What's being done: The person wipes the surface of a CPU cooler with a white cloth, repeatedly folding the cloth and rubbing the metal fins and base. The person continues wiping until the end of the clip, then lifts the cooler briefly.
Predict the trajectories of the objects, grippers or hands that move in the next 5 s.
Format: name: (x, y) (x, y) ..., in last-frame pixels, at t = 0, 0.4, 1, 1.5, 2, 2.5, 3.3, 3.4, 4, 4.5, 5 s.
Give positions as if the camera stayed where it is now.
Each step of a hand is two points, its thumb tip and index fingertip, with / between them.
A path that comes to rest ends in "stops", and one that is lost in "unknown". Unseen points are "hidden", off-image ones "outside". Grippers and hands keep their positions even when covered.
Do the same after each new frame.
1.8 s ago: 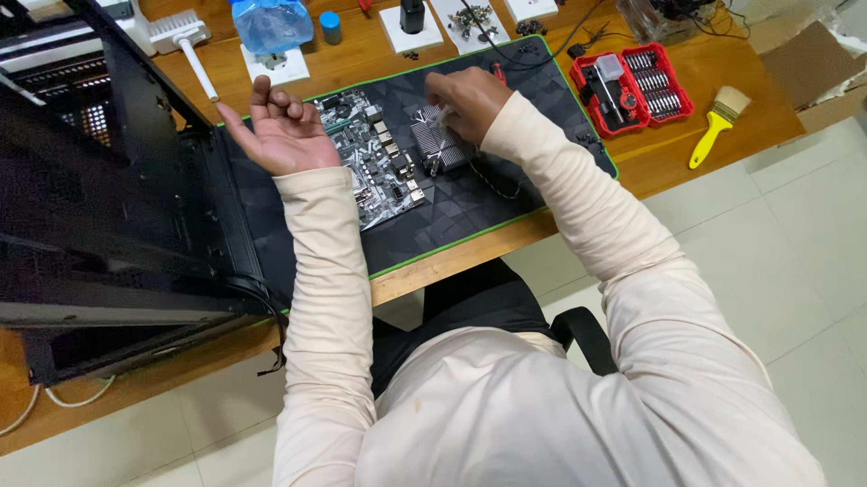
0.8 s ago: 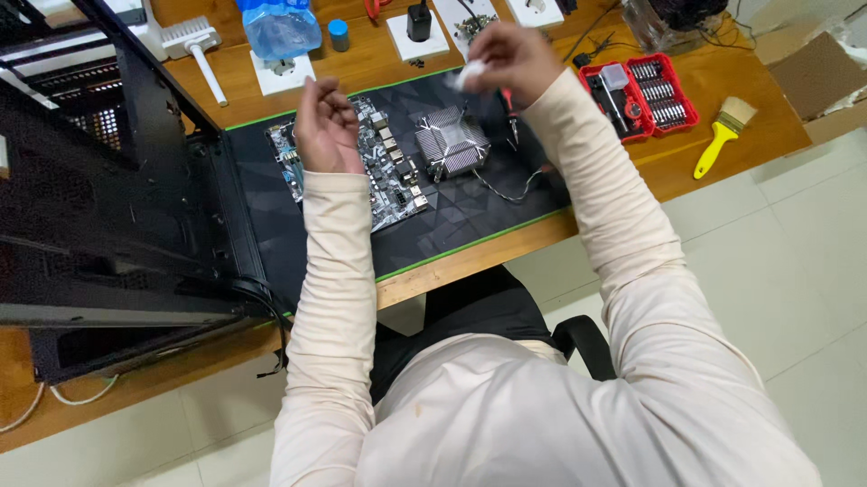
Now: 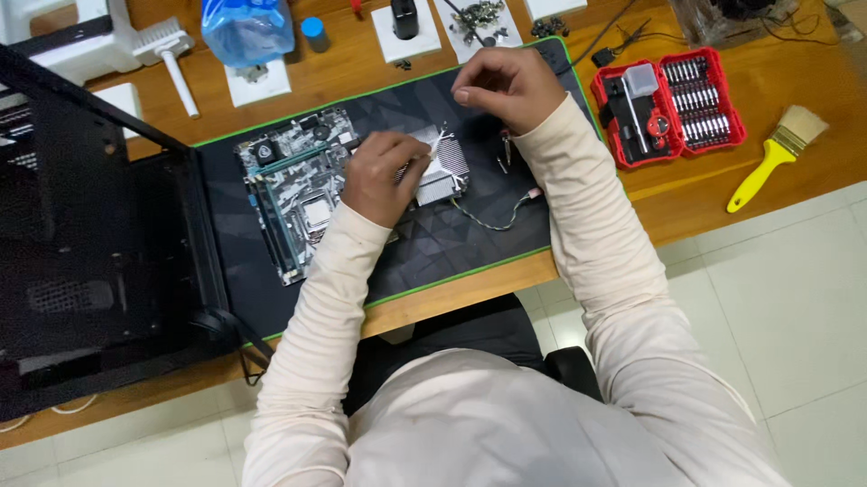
left hand: (426, 150)/(426, 148) (425, 137)/(429, 135) (418, 160)/(419, 157) (427, 163)/(429, 168) (419, 161)/(420, 169) (429, 152)/(429, 155) (424, 149)/(416, 152) (420, 149)/(413, 151) (416, 161)/(415, 164) (411, 155)/(418, 154) (408, 159)/(413, 164)
right hand: (454, 90)/(457, 90) (459, 83)/(463, 85) (448, 136)/(444, 108) (458, 205)/(418, 130) stops

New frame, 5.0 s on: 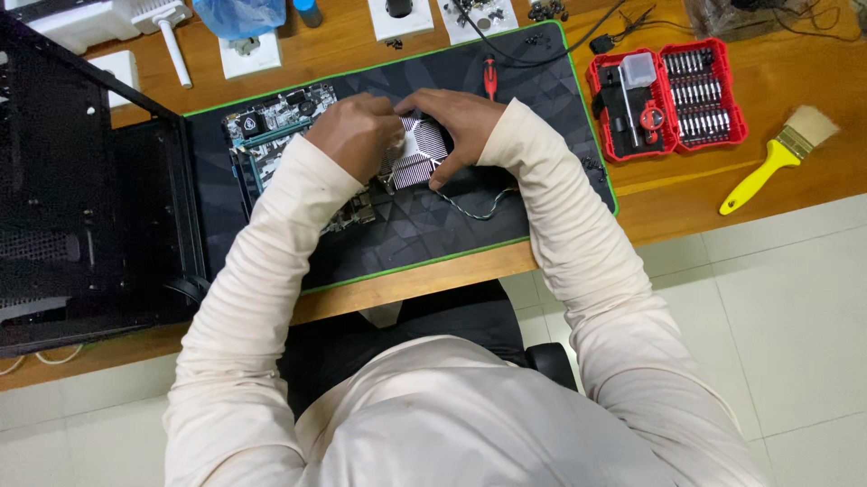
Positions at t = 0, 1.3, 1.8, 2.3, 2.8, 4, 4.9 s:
small white cloth: (401, 143) (409, 136) (422, 91) (443, 132) (458, 99) (437, 126) (439, 141)
left hand: (388, 143)/(392, 148) (398, 124)/(407, 133) (410, 96)/(400, 93) (416, 206)/(395, 108) (413, 204)/(397, 112) (415, 199)/(387, 109) (414, 199)/(383, 108)
right hand: (435, 192)/(398, 114) (447, 183)/(413, 67) (413, 106)/(418, 83) (451, 131)/(450, 121) (470, 114)/(472, 103) (438, 124)/(439, 121) (446, 133)/(444, 136)

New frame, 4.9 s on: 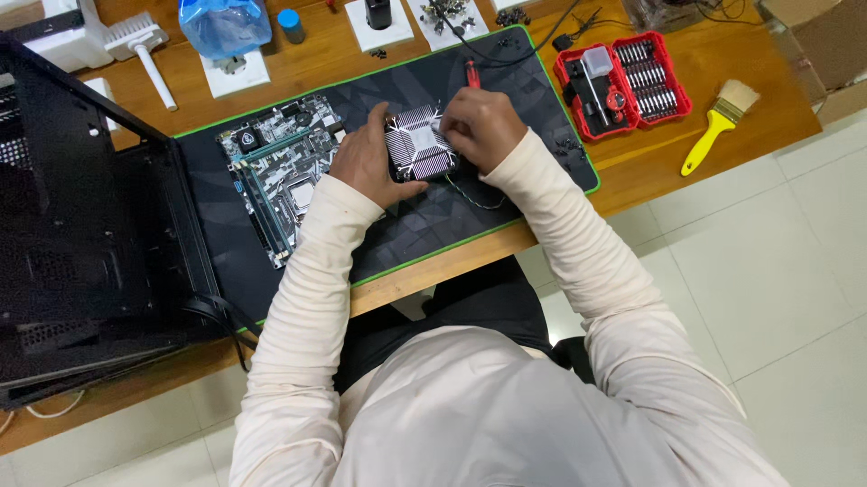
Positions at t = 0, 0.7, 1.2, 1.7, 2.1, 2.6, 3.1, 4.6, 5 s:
small white cloth: (443, 131) (430, 137) hidden hidden hidden (373, 115) (402, 138) (413, 149) (429, 142)
left hand: (422, 189)/(387, 105) (420, 192)/(373, 97) (412, 190)/(370, 93) (397, 184)/(356, 92) (387, 177)/(351, 101) (377, 118)/(373, 104) (397, 135)/(400, 131) (398, 154)/(400, 156) (410, 144)/(421, 144)
right hand: (448, 123)/(449, 125) (433, 124)/(433, 125) (421, 143)/(417, 142) (395, 135)/(388, 134) (408, 135)/(392, 136) (387, 111)/(393, 112) (448, 179)/(445, 137) (449, 176)/(451, 143) (503, 122)/(494, 114)

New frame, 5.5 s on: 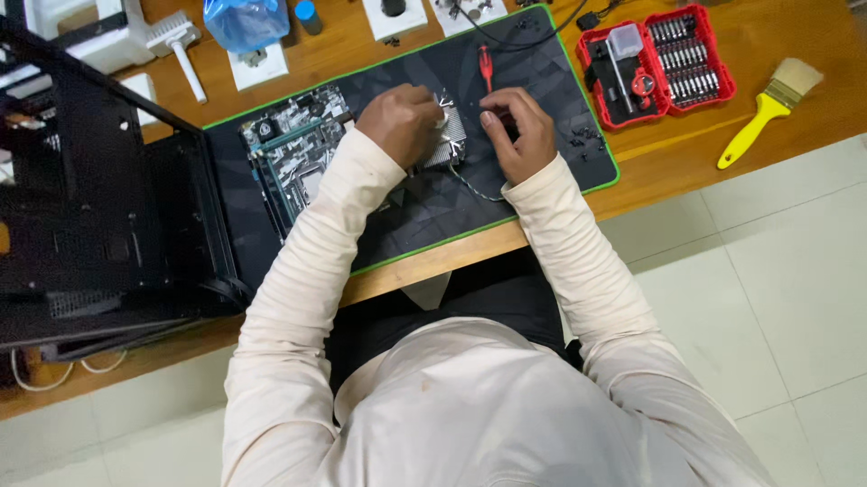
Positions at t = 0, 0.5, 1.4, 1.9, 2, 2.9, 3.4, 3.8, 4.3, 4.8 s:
CPU cooler with metal fins and black fan: (432, 133) (432, 133) (432, 133) (432, 133) (428, 133) (420, 118) (402, 101) (305, 56) (270, 51) (300, 54)
small white cloth: (442, 116) (451, 112) (469, 103) (462, 124) (455, 122) (450, 147) (482, 155) (541, 138) (525, 87) (521, 86)
left hand: (428, 120)/(431, 124) (437, 111)/(439, 122) (462, 104)/(468, 94) (393, 127)/(390, 103) (406, 163)/(399, 109) (414, 145)/(384, 78) (398, 122)/(365, 70) (263, 82)/(273, 48) (212, 88)/(238, 55) (243, 85)/(270, 64)
right hand: (488, 108)/(482, 103) (487, 113)/(481, 110) (464, 115)/(475, 91) (456, 114)/(462, 113) (451, 114)/(457, 113) (453, 140)/(455, 141) (491, 155)/(488, 153) (546, 130)/(554, 126) (538, 81)/(537, 78) (536, 73)/(538, 76)

